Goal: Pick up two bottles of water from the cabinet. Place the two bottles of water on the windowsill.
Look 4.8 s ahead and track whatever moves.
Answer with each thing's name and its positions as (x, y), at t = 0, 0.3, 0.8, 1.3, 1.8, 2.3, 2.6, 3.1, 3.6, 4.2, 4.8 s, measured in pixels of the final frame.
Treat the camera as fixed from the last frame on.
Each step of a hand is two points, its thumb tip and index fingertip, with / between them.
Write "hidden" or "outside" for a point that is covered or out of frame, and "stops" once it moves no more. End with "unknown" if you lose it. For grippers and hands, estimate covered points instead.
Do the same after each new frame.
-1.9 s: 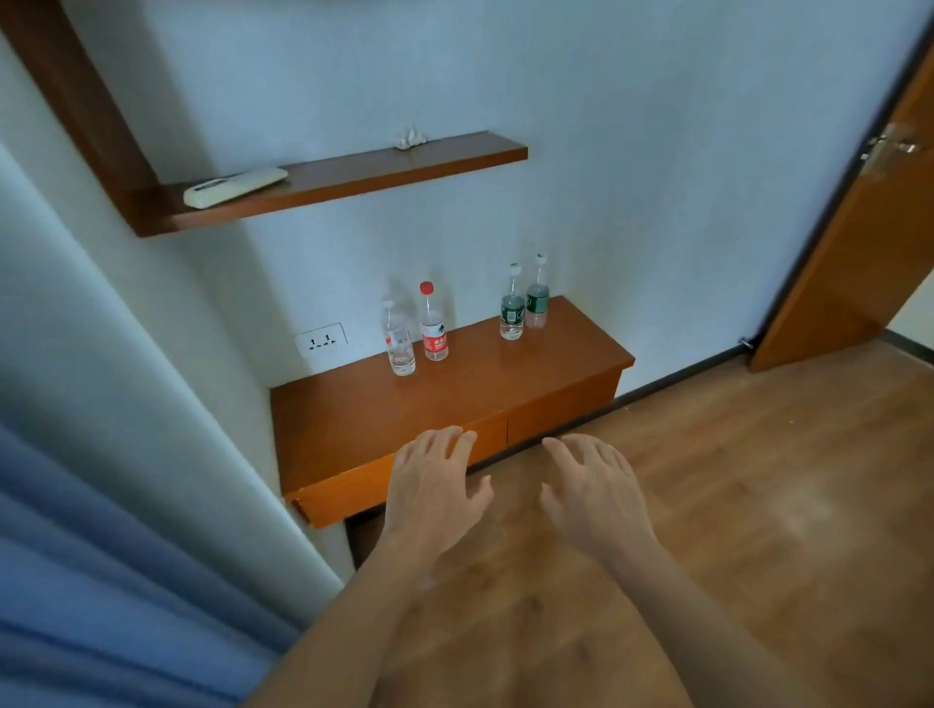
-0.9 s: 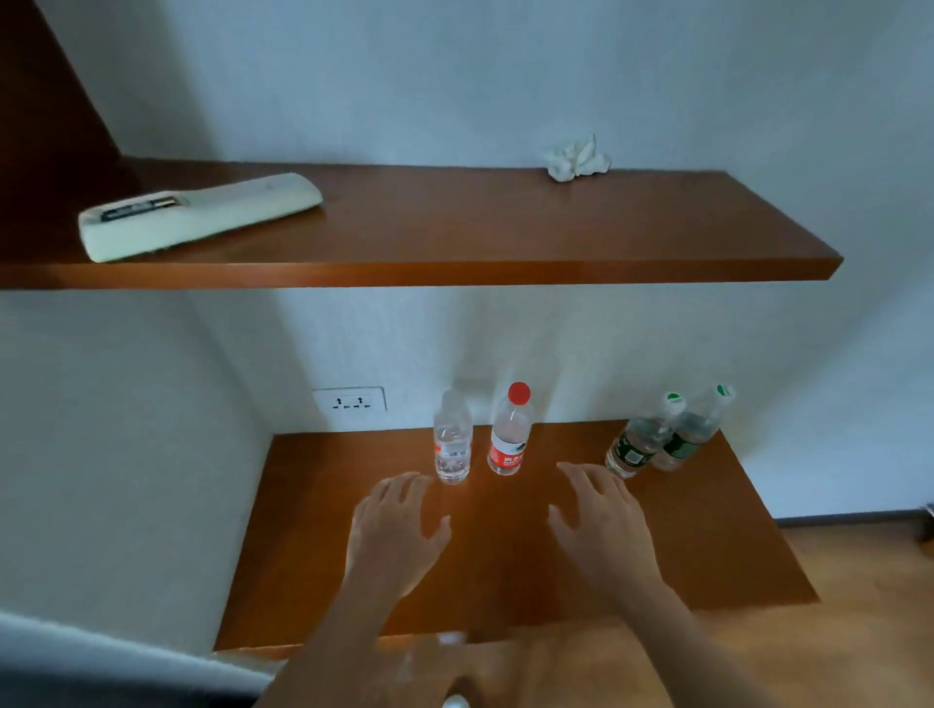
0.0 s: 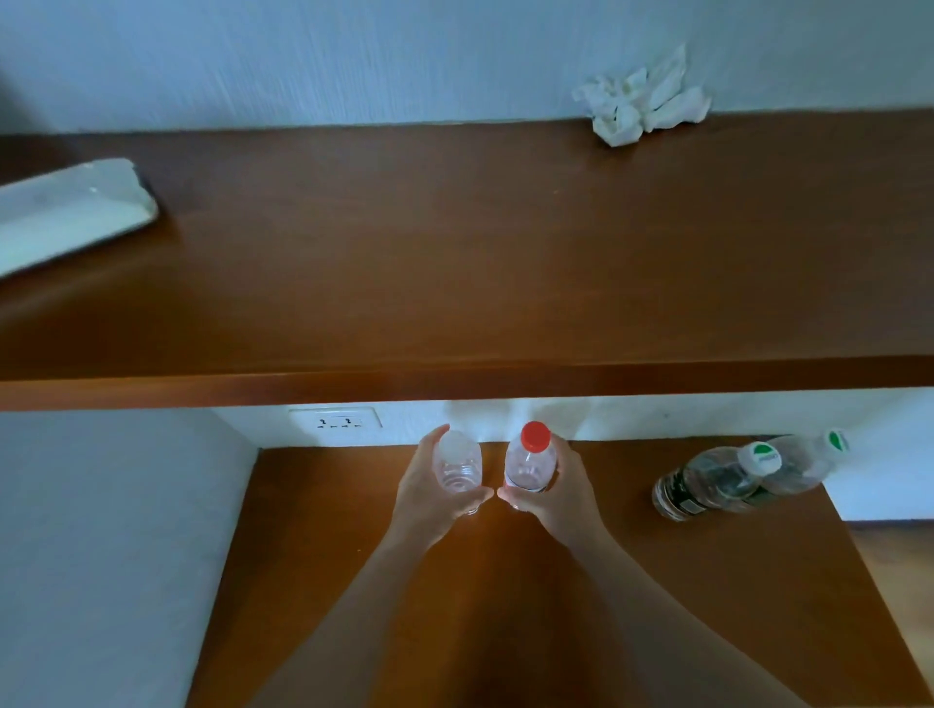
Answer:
clear water bottle with white cap: (457, 463) (458, 472) (448, 482) (295, 637) outside hidden hidden hidden hidden hidden hidden
water bottle with red cap and red label: (530, 458) (531, 474) (563, 491) (422, 568) outside hidden hidden hidden hidden hidden hidden
left hand: (495, 500)/(450, 430) (491, 500)/(461, 457) (498, 488)/(436, 448) (359, 642)/(266, 581) outside unknown
right hand: (493, 495)/(531, 443) (499, 492)/(535, 451) (518, 500)/(559, 446) (367, 625)/(390, 516) outside unknown

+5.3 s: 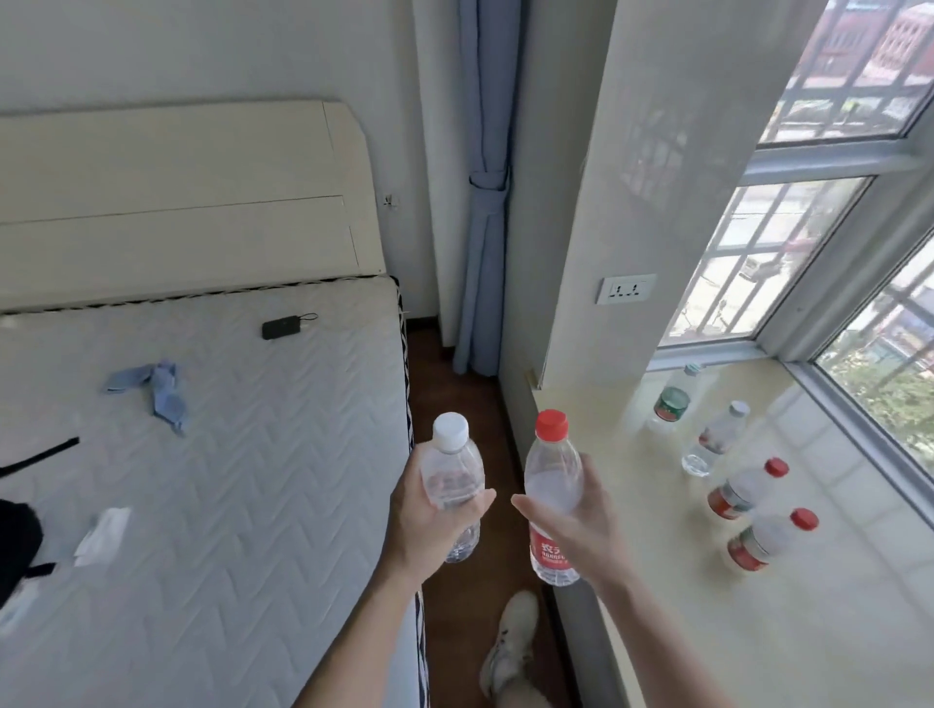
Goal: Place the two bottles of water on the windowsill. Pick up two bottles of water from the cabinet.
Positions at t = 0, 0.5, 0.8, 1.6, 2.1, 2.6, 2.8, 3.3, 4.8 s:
clear water bottle with white cap: (454, 486) (514, 332) (578, 306) (647, 345) (641, 391) (635, 396) (629, 394) (627, 396) hidden
water bottle with red cap and red label: (553, 498) (580, 336) (626, 319) (682, 396) (659, 444) (649, 444) (643, 446) (635, 451) hidden
left hand: (489, 498)/(459, 457) (538, 344)/(520, 313) (600, 319)/(588, 298) (649, 359)/(652, 353) (637, 410)/(650, 390) (631, 416)/(646, 393) (626, 413)/(641, 392) (602, 394)/(621, 377) (870, 416)/outside
right hand: (518, 502)/(544, 462) (554, 336)/(575, 321) (601, 320)/(628, 304) (658, 375)/(693, 395) (633, 427)/(670, 439) (627, 433)/(660, 438) (619, 434)/(653, 440) (607, 452)/(657, 461) (874, 495)/outside

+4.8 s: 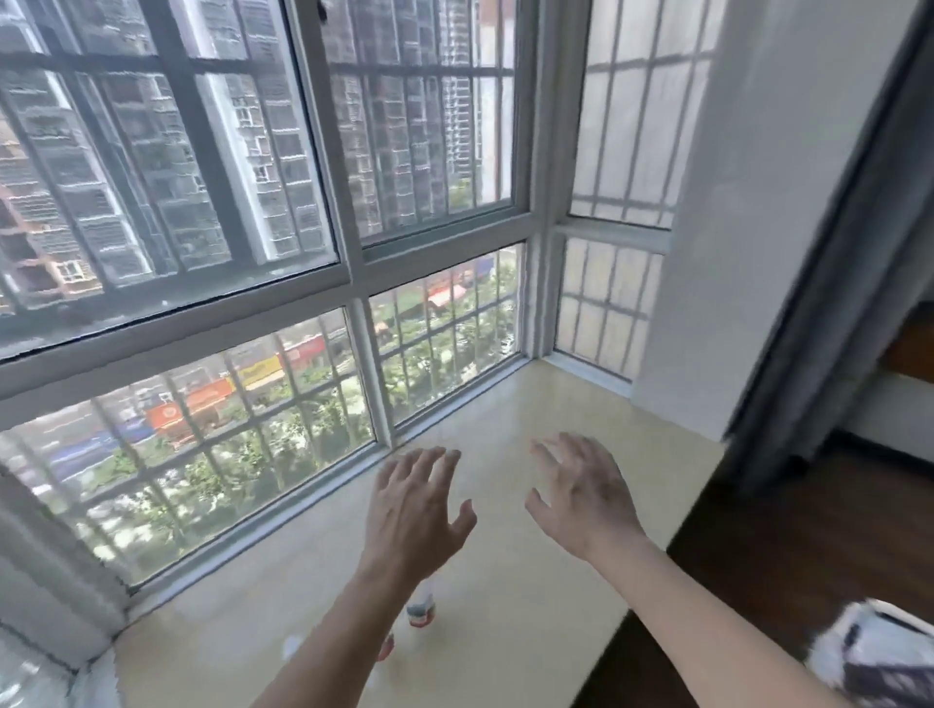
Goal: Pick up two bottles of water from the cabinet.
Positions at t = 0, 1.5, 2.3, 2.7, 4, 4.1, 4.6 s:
left hand: (473, 503)/(454, 456) outside/(926, 405) outside outside outside outside outside
right hand: (533, 502)/(537, 459) outside outside outside outside outside outside

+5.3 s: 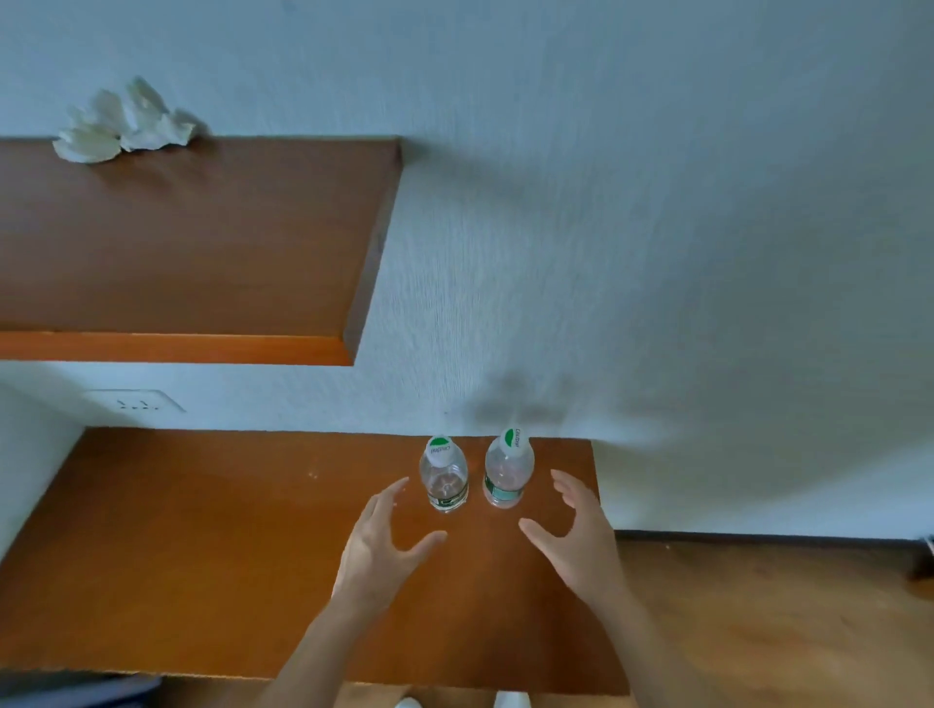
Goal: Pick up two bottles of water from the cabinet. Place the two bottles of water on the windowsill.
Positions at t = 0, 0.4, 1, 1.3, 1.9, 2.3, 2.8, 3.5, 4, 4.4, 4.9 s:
green-label water bottle with white and green cap: (444, 473) (443, 470) (452, 479) (482, 431) (302, 544) outside hidden hidden hidden hidden hidden
green-label water bottle with white and green cap: (508, 467) (507, 463) (534, 451) (571, 427) (408, 481) outside hidden hidden hidden hidden hidden
left hand: (449, 534)/(407, 478) (478, 498)/(436, 447) (490, 492)/(456, 450) (527, 462)/(496, 419) (355, 549)/(311, 509) outside unknown
right hand: (518, 523)/(550, 471) (482, 505)/(502, 449) (498, 483)/(526, 444) (520, 457)/(561, 420) (360, 537)/(392, 475) outside unknown

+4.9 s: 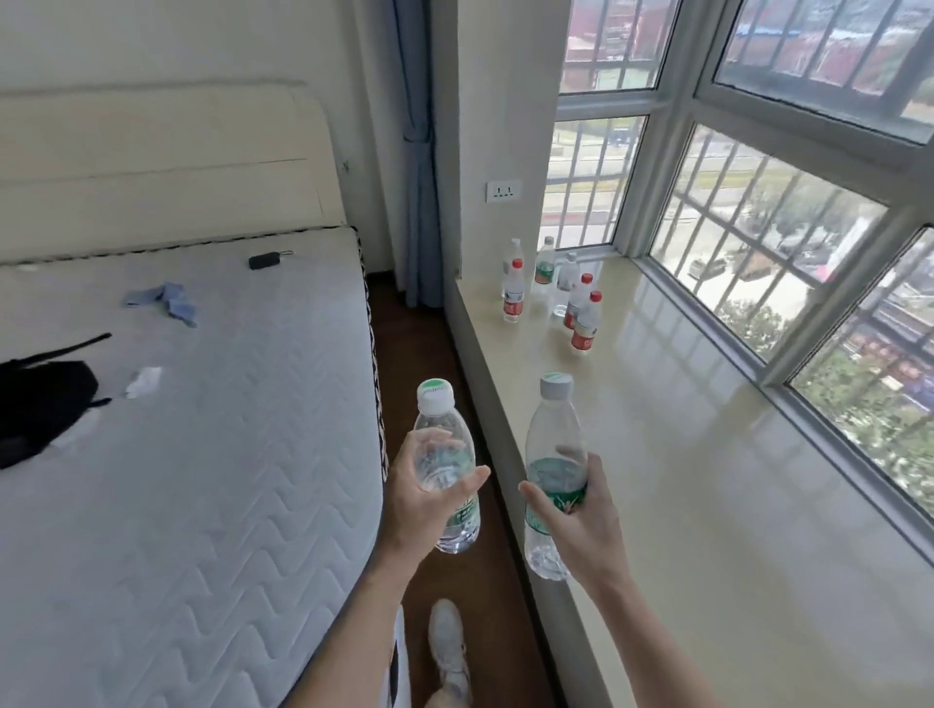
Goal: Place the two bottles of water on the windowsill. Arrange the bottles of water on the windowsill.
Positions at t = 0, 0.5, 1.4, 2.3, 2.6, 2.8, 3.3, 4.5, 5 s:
green-label water bottle with white and green cap: (445, 467) (400, 302) (474, 228) (531, 273) (543, 294) (546, 301) stops
green-label water bottle with white and green cap: (555, 476) (456, 291) (505, 218) (559, 276) (567, 307) (567, 314) stops
left hand: (486, 476)/(454, 445) (429, 314)/(407, 293) (488, 242)/(482, 230) (529, 291)/(534, 279) (543, 310)/(551, 298) (544, 317)/(554, 305) (542, 322)/(555, 308) (487, 268)/(502, 262) (477, 264)/(489, 253)
right hand: (522, 491)/(553, 465) (439, 317)/(458, 296) (490, 235)/(507, 229) (539, 292)/(560, 289) (548, 317)/(569, 320) (550, 322)/(570, 327) (546, 329)/(568, 328) (546, 291)/(564, 275) (507, 279)/(516, 265)

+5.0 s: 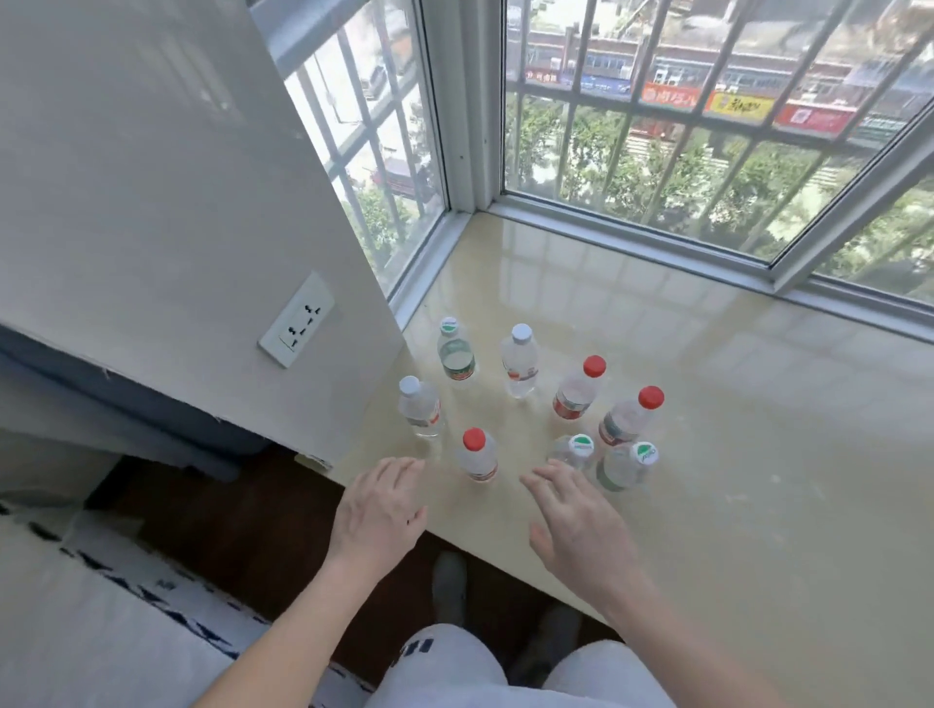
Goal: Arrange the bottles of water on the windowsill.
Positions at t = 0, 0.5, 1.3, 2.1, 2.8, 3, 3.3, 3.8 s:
water bottle with red cap and red label: (477, 455) (477, 455) (481, 443) (489, 432) stops
left hand: (424, 524)/(416, 475) (414, 443)/(392, 399) (439, 424)/(432, 384) (417, 427)/(410, 357) (453, 366)/(448, 320) (460, 363)/(458, 327) stops
right hand: (543, 533)/(525, 486) (473, 485)/(510, 446) (462, 461)/(488, 435) (507, 464)/(528, 417) (493, 370)/(541, 345) (496, 367)/(536, 349) (503, 382)/(522, 359) (492, 382)/(518, 358)

